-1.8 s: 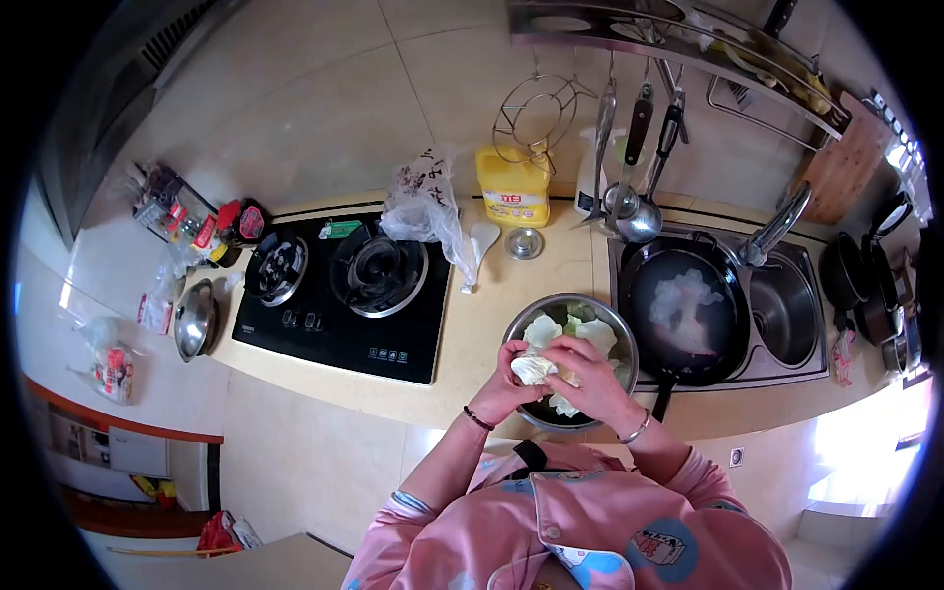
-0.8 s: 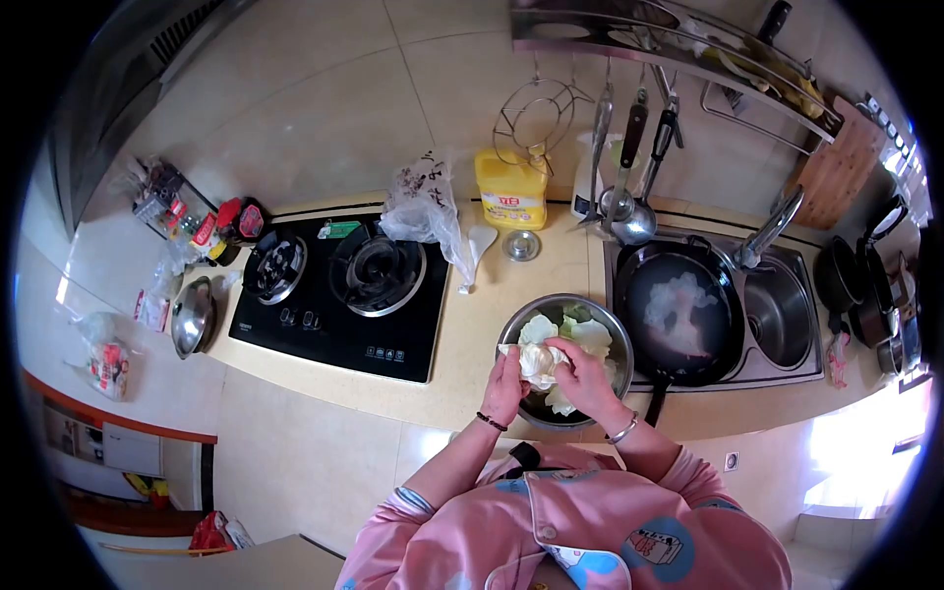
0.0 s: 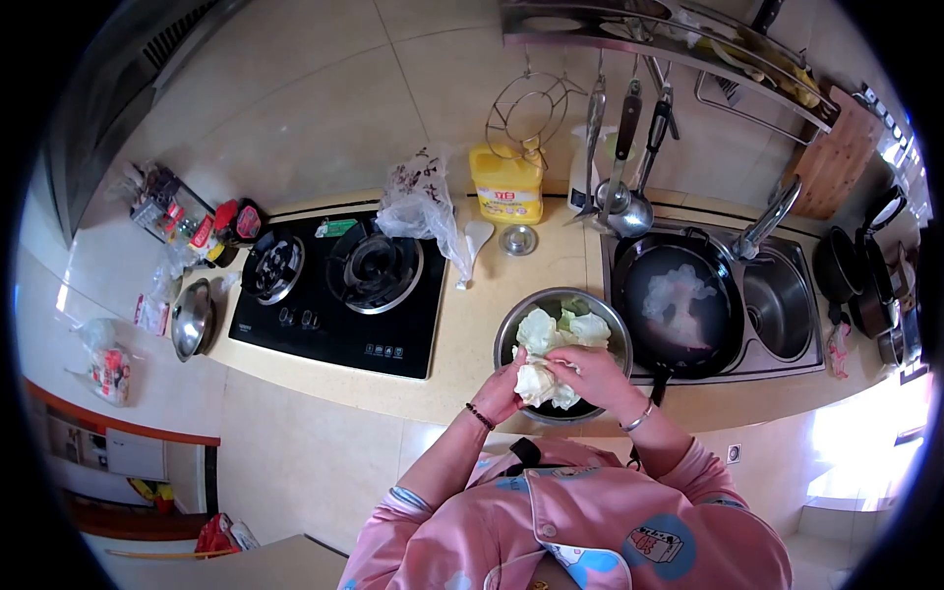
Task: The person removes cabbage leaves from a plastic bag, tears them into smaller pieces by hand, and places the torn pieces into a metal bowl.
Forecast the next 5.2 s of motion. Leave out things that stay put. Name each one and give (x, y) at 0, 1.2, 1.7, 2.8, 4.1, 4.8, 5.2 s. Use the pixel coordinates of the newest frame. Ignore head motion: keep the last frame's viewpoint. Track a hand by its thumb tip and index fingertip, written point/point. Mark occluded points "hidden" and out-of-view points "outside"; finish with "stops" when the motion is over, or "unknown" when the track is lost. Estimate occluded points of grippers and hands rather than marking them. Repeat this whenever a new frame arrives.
pale cabbage heart: (534, 381) (546, 381) (550, 379) (535, 359) (523, 358) (527, 360) (518, 364)
left hand: (518, 346)/(542, 356) (524, 353)/(542, 360) (527, 354)/(549, 351) (508, 337)/(531, 338) (500, 341)/(516, 333) (502, 340)/(516, 337) (495, 337)/(522, 343)

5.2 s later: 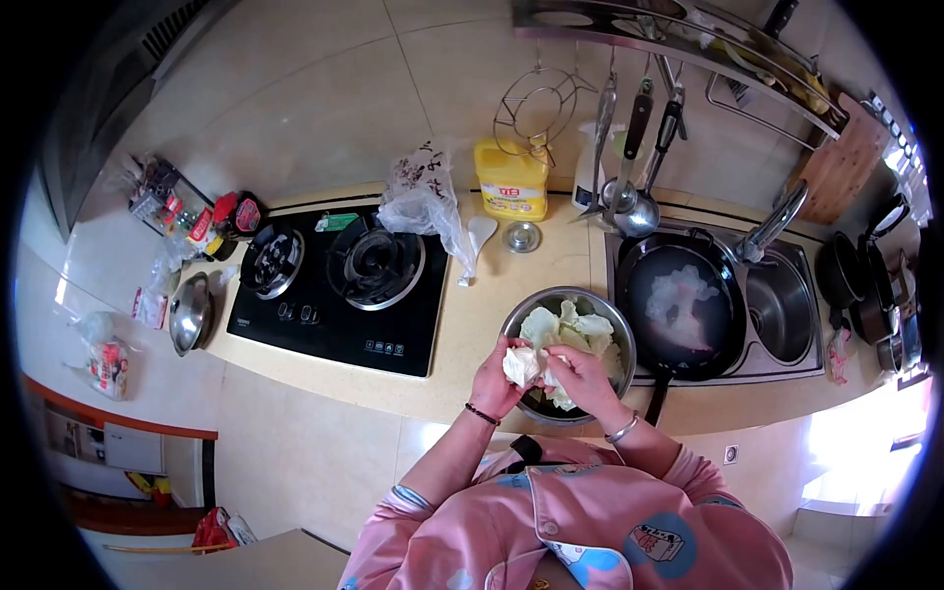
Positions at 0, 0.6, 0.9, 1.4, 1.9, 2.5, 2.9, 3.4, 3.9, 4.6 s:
pale cabbage heart: (522, 364) (521, 383) (525, 420) (532, 353) (530, 359) (532, 355) (535, 352) (536, 359) (535, 356) (540, 368)
left hand: (498, 337)/(526, 343) (526, 370)/(542, 386) (527, 377)/(550, 400) (526, 361)/(527, 334) (529, 373)/(522, 345) (530, 373)/(517, 349) (529, 368)/(513, 352) (531, 365)/(533, 351) (523, 362)/(531, 346) (526, 377)/(532, 355)
right hand: (547, 362)/(547, 357) (546, 386)/(549, 378) (571, 363)/(569, 356) (558, 364)/(558, 344) (551, 365)/(551, 345) (554, 367)/(559, 348) (549, 366)/(554, 354) (553, 379)/(555, 365) (569, 369)/(573, 341) (566, 365)/(566, 352)

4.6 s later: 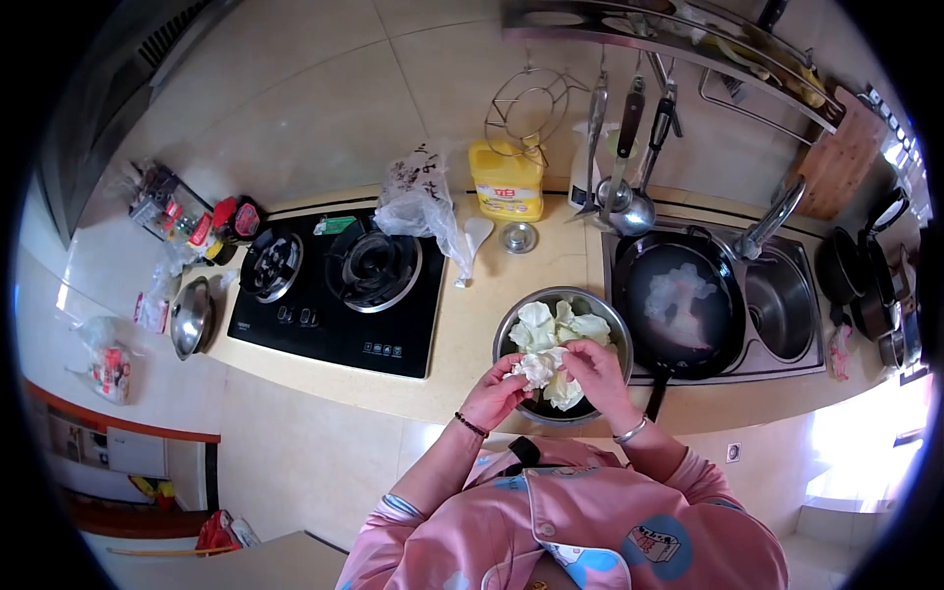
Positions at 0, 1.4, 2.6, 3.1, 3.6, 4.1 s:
pale cabbage heart: (535, 369) (517, 377) hidden (531, 361) (535, 367) (504, 360)
left hand: (522, 377)/(527, 356) (512, 359)/(531, 376) (531, 355)/(537, 369) (530, 356)/(531, 362) (518, 347)/(540, 355) (499, 347)/(521, 353)
right hand: (561, 365)/(561, 353) (564, 370)/(568, 350) (548, 359)/(551, 357) (547, 353)/(545, 355) (560, 339)/(557, 352) (595, 336)/(594, 335)

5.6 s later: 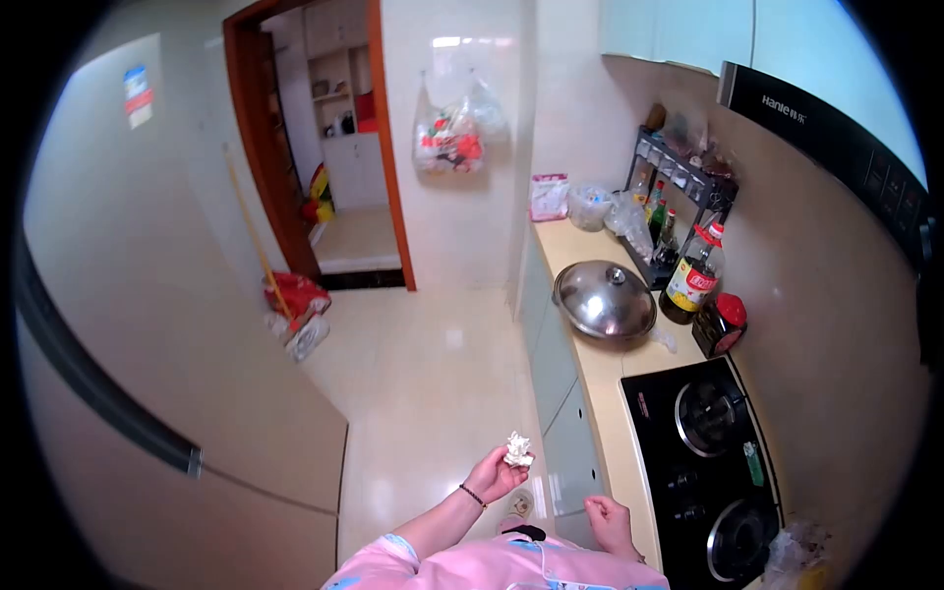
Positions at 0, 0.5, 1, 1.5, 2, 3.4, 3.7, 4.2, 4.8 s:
pale cabbage heart: (518, 450) (528, 291) (586, 186) hidden hidden hidden hidden hidden hidden
left hand: (507, 445)/(525, 445) (521, 284)/(530, 289) (579, 181)/(582, 187) (601, 285)/(606, 287) (590, 516)/(593, 520) outside outside outside unknown
right hand: (588, 505)/(587, 505) (621, 396)/(621, 396) (587, 384)/(586, 388) (555, 425)/(554, 431) outside unknown

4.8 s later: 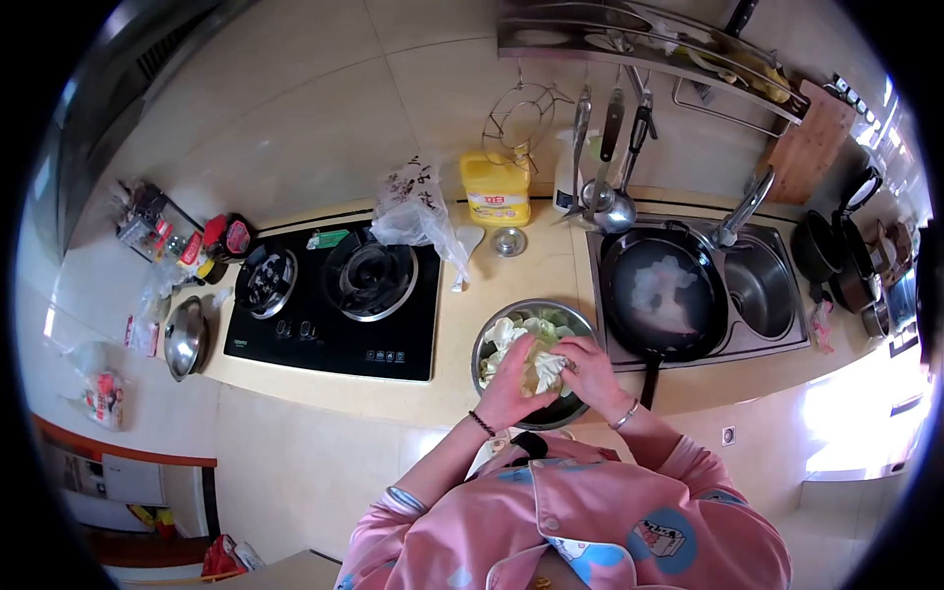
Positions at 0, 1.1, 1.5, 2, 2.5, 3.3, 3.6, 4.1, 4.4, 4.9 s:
bunch of cabbage leaves: (541, 367) (538, 371) (533, 363) (515, 365) (523, 375) (521, 376) (535, 384) (535, 368) (554, 368) (547, 369)
left hand: (548, 391)/(530, 341) (532, 376)/(537, 359) (522, 365)/(524, 348) (505, 360)/(505, 345) (527, 378)/(523, 366) (510, 374)/(508, 364) (527, 383)/(529, 374) (518, 367)/(521, 358) (560, 362)/(565, 338) (529, 370)/(541, 360)
right hand: (565, 365)/(558, 349) (547, 362)/(544, 354) (566, 337)/(562, 335) (542, 380)/(549, 347) (536, 371)/(539, 364) (558, 376)/(568, 356) (534, 386)/(540, 377) (589, 345)/(588, 351) (585, 355)/(590, 341) (579, 376)/(581, 359)

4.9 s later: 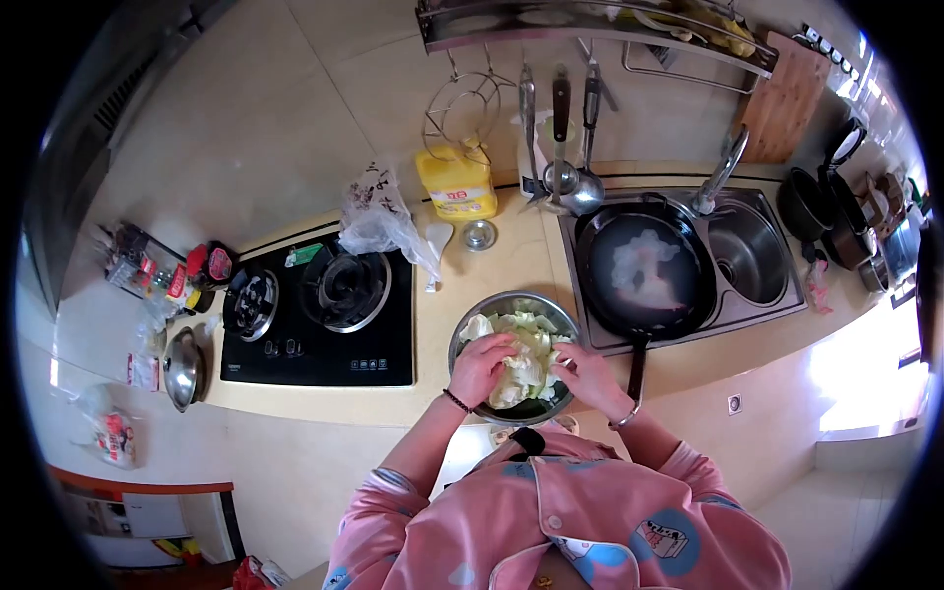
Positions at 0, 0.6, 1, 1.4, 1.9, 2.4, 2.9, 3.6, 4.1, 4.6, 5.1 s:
bunch of cabbage leaves: (524, 363) (518, 355) (509, 353) (509, 357) (508, 363) (508, 365) (516, 358) (507, 358) (498, 396) (494, 368) (514, 391)
left hand: (504, 366)/(515, 355) (505, 363)/(496, 334) (495, 342)/(490, 338) (470, 353)/(467, 348) (491, 353)/(503, 351) (507, 375)/(504, 364) (517, 364)/(515, 355) (502, 360)/(498, 349) (497, 386)/(505, 379) (494, 371)/(498, 356) (519, 392)/(520, 393)
right hand: (556, 368)/(557, 349) (547, 343)/(547, 331) (533, 348)/(537, 330) (539, 357)/(543, 342) (517, 365)/(519, 357) (517, 372)/(513, 348) (524, 348)/(519, 343) (504, 362)/(509, 350) (514, 390)/(517, 380) (527, 355)/(531, 324) (509, 384)/(513, 377)

